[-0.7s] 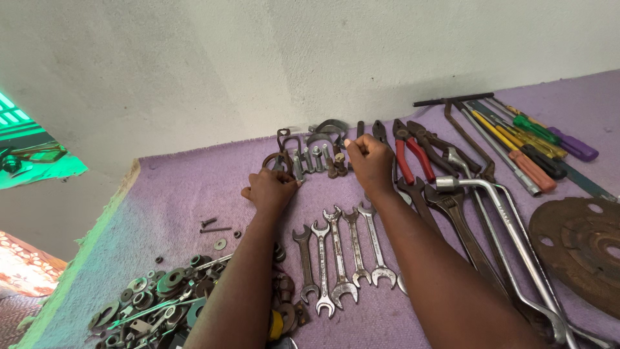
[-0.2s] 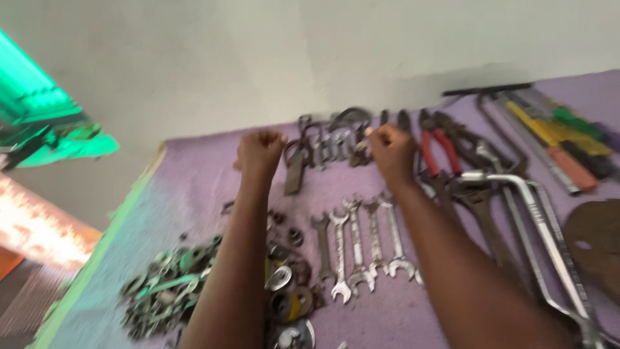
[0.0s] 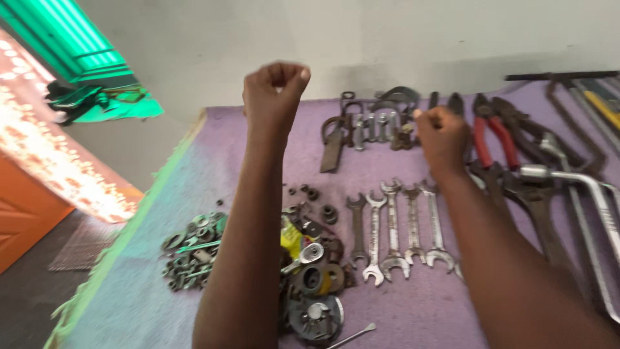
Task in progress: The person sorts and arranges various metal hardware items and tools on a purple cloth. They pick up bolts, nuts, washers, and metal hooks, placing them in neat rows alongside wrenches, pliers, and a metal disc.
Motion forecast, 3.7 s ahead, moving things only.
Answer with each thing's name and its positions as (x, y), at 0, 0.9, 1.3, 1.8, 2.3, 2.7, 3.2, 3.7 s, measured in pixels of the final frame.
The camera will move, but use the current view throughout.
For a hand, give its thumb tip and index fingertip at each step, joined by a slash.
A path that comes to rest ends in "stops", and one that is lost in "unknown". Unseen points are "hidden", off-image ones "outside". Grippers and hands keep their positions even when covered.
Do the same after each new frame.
short grey hex bolt: hidden hidden hidden (336, 171) (356, 183) (345, 170) stops
left hand: (305, 74)/(303, 78) (258, 215)/(257, 202) (261, 208)/(265, 204) (328, 162)/(333, 161) (350, 179)/(354, 177) (344, 170)/(340, 167) (316, 144)/(323, 140) (235, 126)/(231, 116)

